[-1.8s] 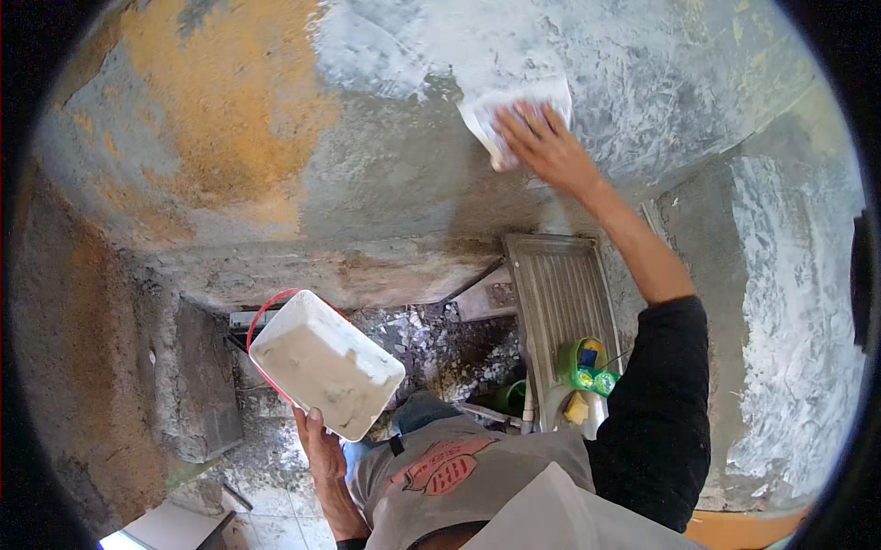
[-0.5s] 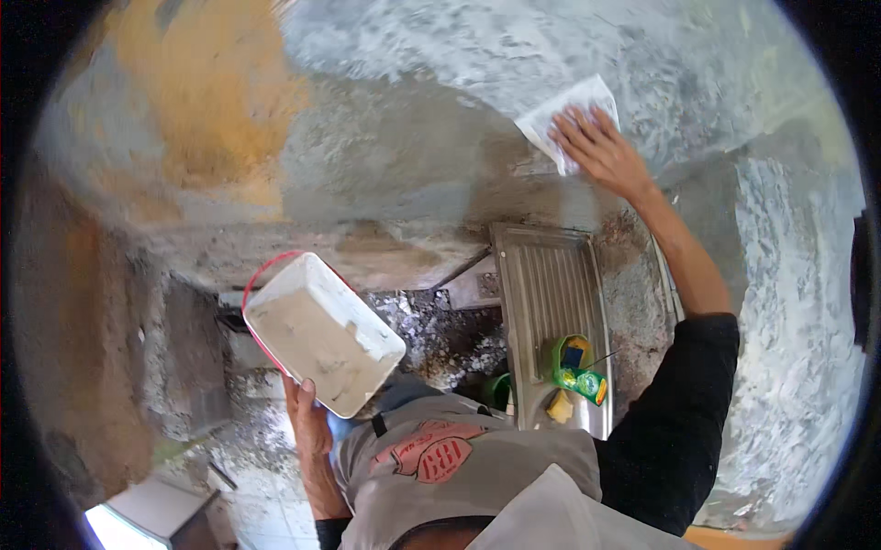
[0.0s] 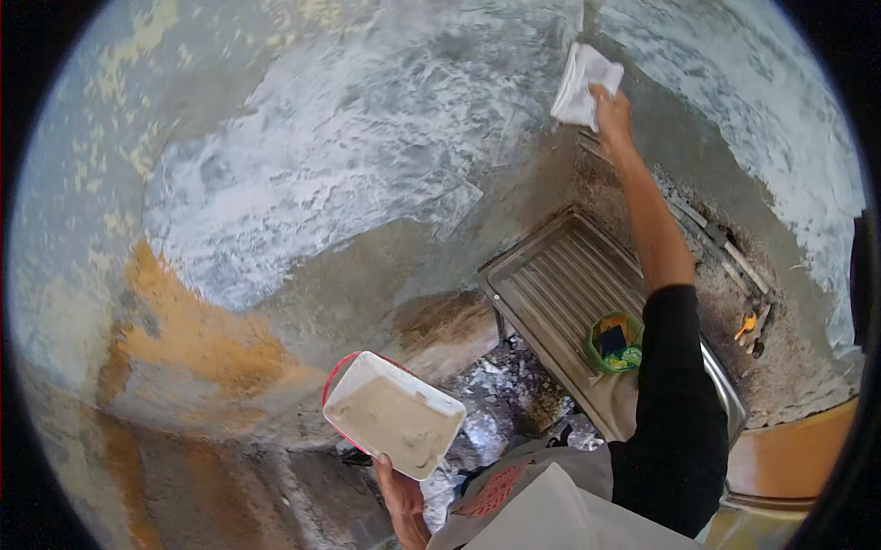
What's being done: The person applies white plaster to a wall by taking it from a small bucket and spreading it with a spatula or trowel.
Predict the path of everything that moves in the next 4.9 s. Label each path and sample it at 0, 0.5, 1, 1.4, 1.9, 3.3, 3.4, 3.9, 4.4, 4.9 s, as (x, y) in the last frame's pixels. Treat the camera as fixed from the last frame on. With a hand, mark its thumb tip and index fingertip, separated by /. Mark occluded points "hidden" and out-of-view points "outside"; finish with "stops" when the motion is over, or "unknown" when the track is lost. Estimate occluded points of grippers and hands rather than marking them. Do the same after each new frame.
white rectangular bucket with red handle: (394, 415) (395, 421) (393, 430) (390, 428) (388, 432) (383, 409) (390, 398) stops
flat white plaster spatula: (586, 85) (482, 55) (560, 35) (475, 25) (592, 61) (541, 71) (597, 81) (586, 61) (579, 48) (505, 112)
left hand: (386, 458)/(378, 433) (391, 464)/(390, 439) (391, 474)/(387, 450) (384, 471)/(377, 448) (381, 474)/(380, 447) (378, 451)/(380, 431) (380, 440)/(384, 421) (379, 444)/(383, 425) unknown
right hand: (593, 86)/(590, 86) (504, 68)/(510, 47) (555, 29)/(557, 29) (458, 38)/(469, 25) (576, 72)/(581, 76) (543, 89)/(551, 74) (590, 91)/(591, 84) (574, 72)/(577, 65) (568, 67)/(572, 64) (497, 142)/(503, 117)

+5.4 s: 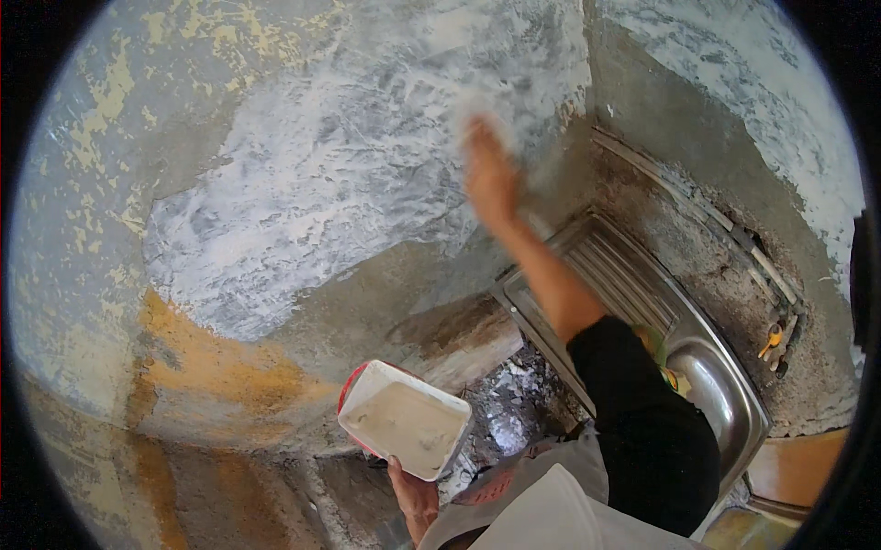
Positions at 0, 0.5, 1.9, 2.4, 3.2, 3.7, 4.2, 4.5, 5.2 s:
white rectangular bucket with red handle: (405, 419) (415, 416) (413, 433) (400, 449) (386, 456) (364, 472) (343, 485) (341, 484) (378, 494)
flat white plaster spatula: (480, 124) (533, 55) (554, 86) (526, 176) (421, 191) (363, 164) (221, 352) (244, 280) (494, 433)
left hand: (390, 459)/(399, 436) (394, 457)/(408, 435) (401, 474)/(411, 449) (391, 488)/(400, 464) (373, 493)/(384, 470) (357, 508)/(369, 486) (340, 517)/(345, 496) (341, 517)/(342, 498) (365, 525)/(370, 505)
right hand: (476, 156)/(480, 126) (488, 77)/(495, 72) (540, 106)/(546, 84) (500, 190)/(519, 165) (405, 222)/(415, 187) (357, 196)/(366, 159) (237, 365)/(214, 351) (266, 298)/(237, 286) (490, 442)/(496, 431)

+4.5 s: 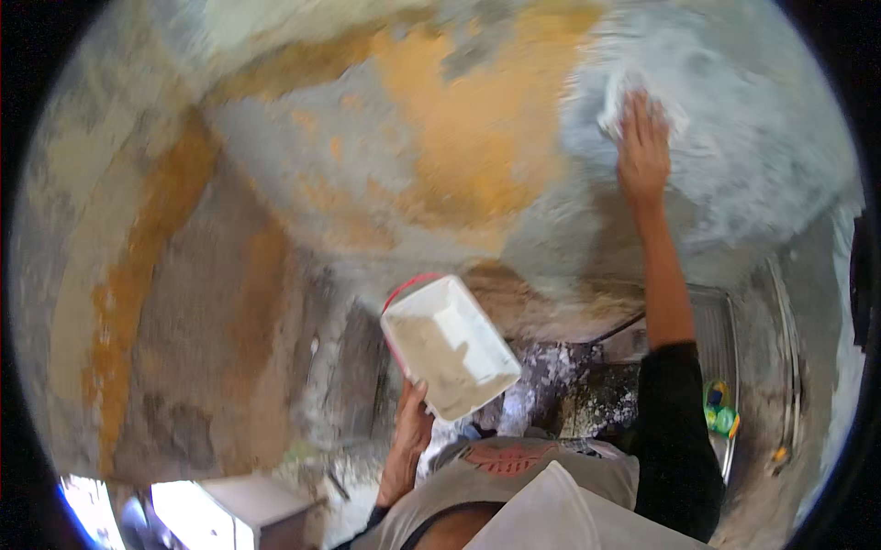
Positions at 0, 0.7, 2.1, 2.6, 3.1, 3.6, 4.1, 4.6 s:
white rectangular bucket with red handle: (449, 346) (483, 382) (630, 463) (653, 488) (661, 487) (649, 477) (643, 445) (645, 387)
flat white plaster spatula: (639, 110) (605, 390) (679, 501) (673, 498) (636, 501) (650, 473) (685, 493) (743, 506)
left hand: (425, 384)/(422, 361) (452, 410)/(450, 388) (608, 505)/(587, 460) (630, 533)/(614, 471) (631, 535)/(623, 469) (614, 506)/(623, 441) (619, 456)/(617, 402) (627, 417)/(602, 366)
right hand: (628, 137)/(630, 105) (602, 395)/(604, 390) (673, 516)/(673, 508) (670, 512)/(673, 496) (622, 516)/(639, 491) (644, 479)/(639, 467) (692, 508)/(695, 492) (740, 524)/(744, 512)

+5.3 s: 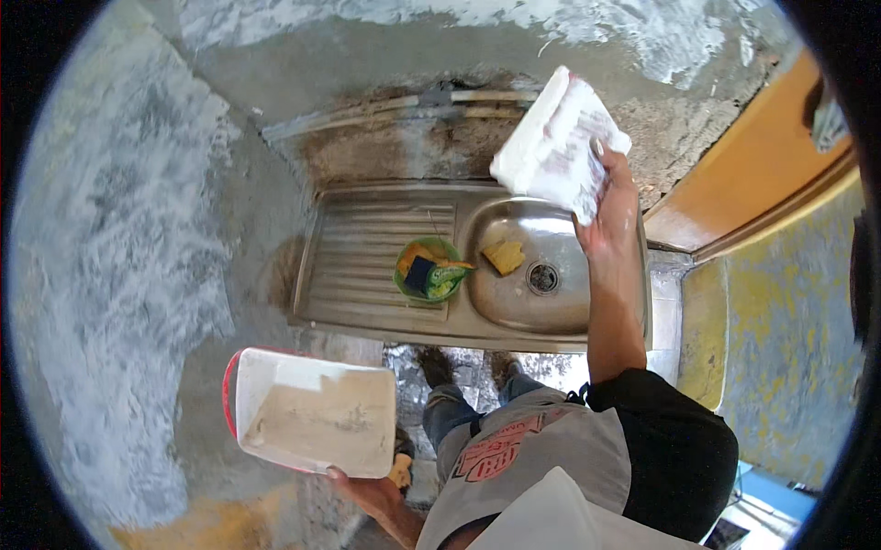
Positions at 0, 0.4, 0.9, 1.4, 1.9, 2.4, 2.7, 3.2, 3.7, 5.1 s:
white rectangular bucket with red handle: (315, 412) (329, 293) (334, 272) (330, 271) (338, 271) (335, 271) (349, 274) (354, 267) (355, 264) (368, 250)
flat white plaster spatula: (560, 146) (593, 94) outside (601, 111) (615, 43) (649, 92) (667, 125) (633, 25) (657, 46) outside
left hand: (329, 471)/(324, 444) (308, 351)/(304, 317) (298, 326)/(307, 294) (296, 323)/(302, 294) (303, 321)/(313, 295) (303, 321)/(310, 291) (311, 324)/(326, 299) (318, 318)/(323, 288) (322, 314)/(323, 285) (338, 301)/(328, 271)
right hand: (601, 151)/(582, 131) (617, 94)/(613, 85) outside (626, 106)/(626, 102) (658, 58)/(653, 49) (628, 30)/(630, 33) (676, 121)/(676, 116) (682, 28)/(667, 24) (667, 39)/(668, 49) outside

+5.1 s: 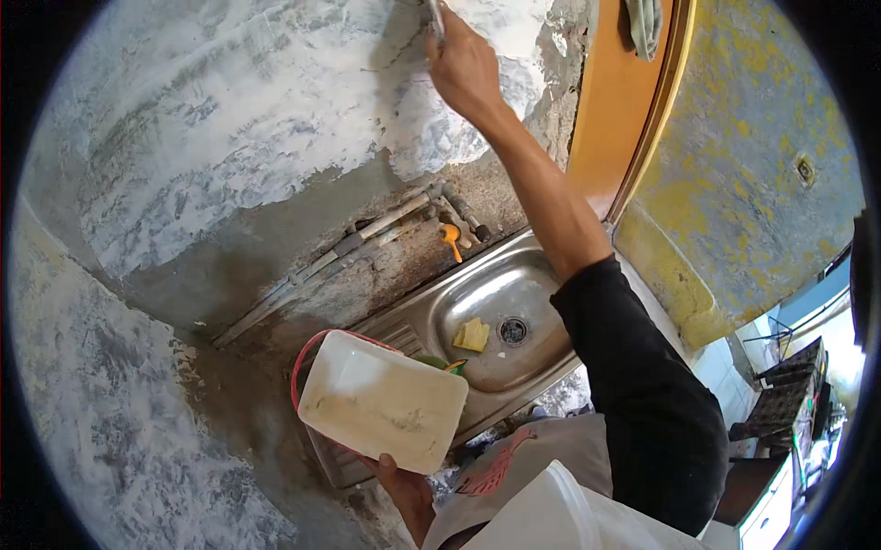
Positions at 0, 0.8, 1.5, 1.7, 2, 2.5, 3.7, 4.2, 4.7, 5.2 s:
white rectangular bucket with red handle: (381, 401) (383, 411) (295, 469) (318, 469) (356, 463) (416, 453) (430, 435) (424, 436) (422, 436) (432, 439)
flat white plaster spatula: (435, 18) (436, 59) (269, 160) (337, 159) (313, 178) (403, 168) (476, 120) (333, 205) (450, 127) (401, 116)
left hand: (390, 457)/(353, 435) (390, 472)/(359, 442) (311, 514)/(313, 481) (331, 518)/(333, 488) (374, 513)/(359, 495) (447, 497)/(429, 486) (456, 484)/(438, 476) (453, 486)/(427, 480) (446, 485)/(430, 475) (455, 491)/(429, 477)
right hand: (447, 35)/(455, 22) (467, 47)/(453, 47) (288, 140)/(312, 117) (368, 145)/(362, 144) (363, 189)/(313, 176) (430, 166)/(387, 176) (508, 129)/(467, 137) (366, 182)/(326, 202) (486, 137)/(444, 145) (427, 116)/(376, 121)

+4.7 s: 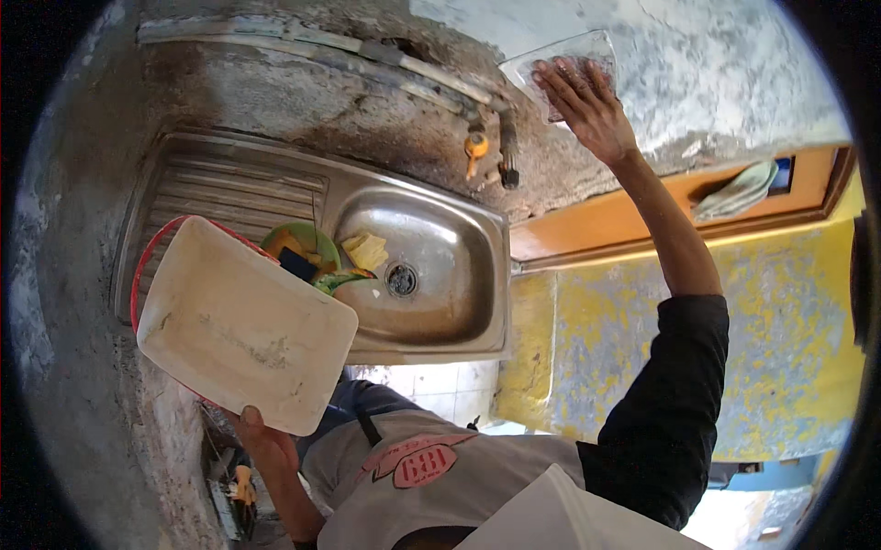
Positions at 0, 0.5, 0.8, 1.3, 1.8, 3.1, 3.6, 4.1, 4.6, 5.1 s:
white rectangular bucket with red handle: (246, 326) (260, 340) (253, 343) (257, 343) (262, 332) (271, 328) (276, 312) (252, 315) (253, 332) (228, 363)
flat white plaster spatula: (562, 74) (593, 26) (596, 107) outside (606, 48) (631, 133) (743, 84) (599, 33) outside (723, 27)
left hand: (252, 413)/(227, 378) (263, 430)/(227, 384) (261, 437)/(221, 389) (265, 434)/(227, 389) (271, 419)/(233, 380) (280, 418)/(237, 372) (289, 419)/(213, 343) (258, 415)/(202, 346) (264, 438)/(200, 360) (256, 458)/(183, 388)
right hand: (570, 112)/(545, 78) (597, 50)/(584, 2) (601, 127)/(581, 94) outside (613, 81)/(583, 52) (631, 157)/(616, 128) (726, 105)/(753, 79) (597, 72)/(629, 45) outside (693, 29)/(720, 11)

